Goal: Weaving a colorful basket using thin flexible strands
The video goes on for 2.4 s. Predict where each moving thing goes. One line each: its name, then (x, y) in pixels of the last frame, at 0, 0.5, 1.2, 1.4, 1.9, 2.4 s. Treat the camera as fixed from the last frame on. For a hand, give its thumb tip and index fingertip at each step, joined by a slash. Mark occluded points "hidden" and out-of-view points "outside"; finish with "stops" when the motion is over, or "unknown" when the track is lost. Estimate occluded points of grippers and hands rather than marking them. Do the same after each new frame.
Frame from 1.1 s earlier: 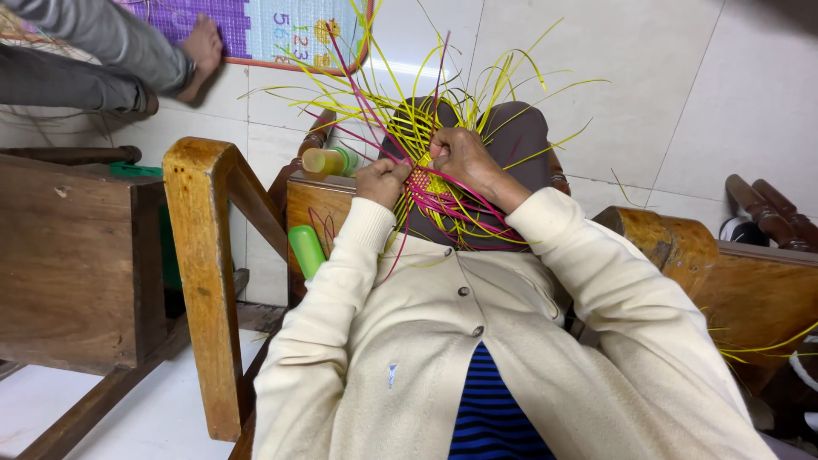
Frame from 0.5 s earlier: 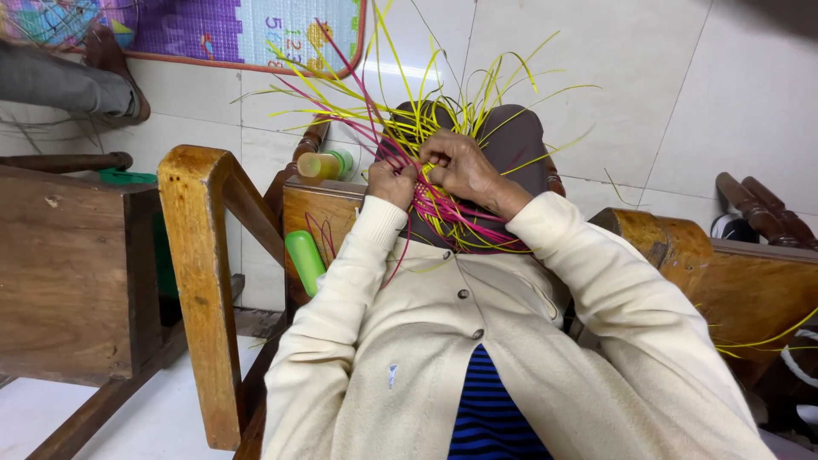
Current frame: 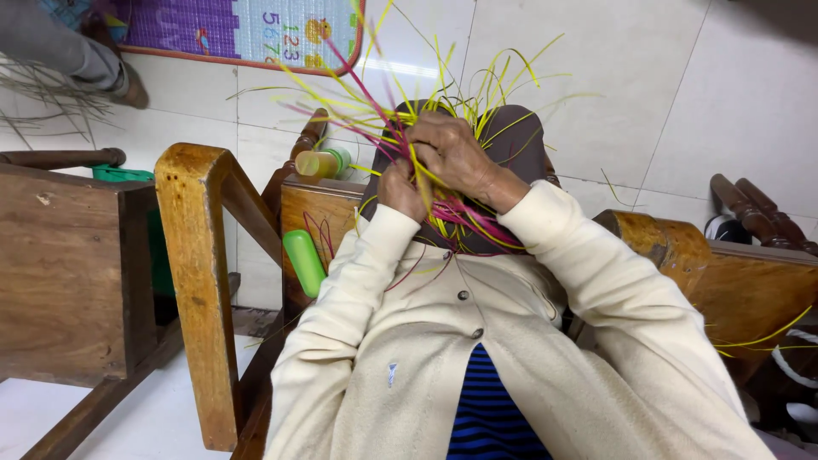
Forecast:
left hand: (422, 171)/(414, 174) (419, 170)/(426, 168) (426, 166)/(420, 179) (426, 178)/(421, 181) (412, 159)/(414, 165) (406, 189)/(402, 186)
right hand: (409, 142)/(407, 147) (428, 170)/(429, 163) (441, 166)/(440, 173) (418, 135)/(412, 146) (441, 191)/(449, 194) (449, 172)/(451, 172)

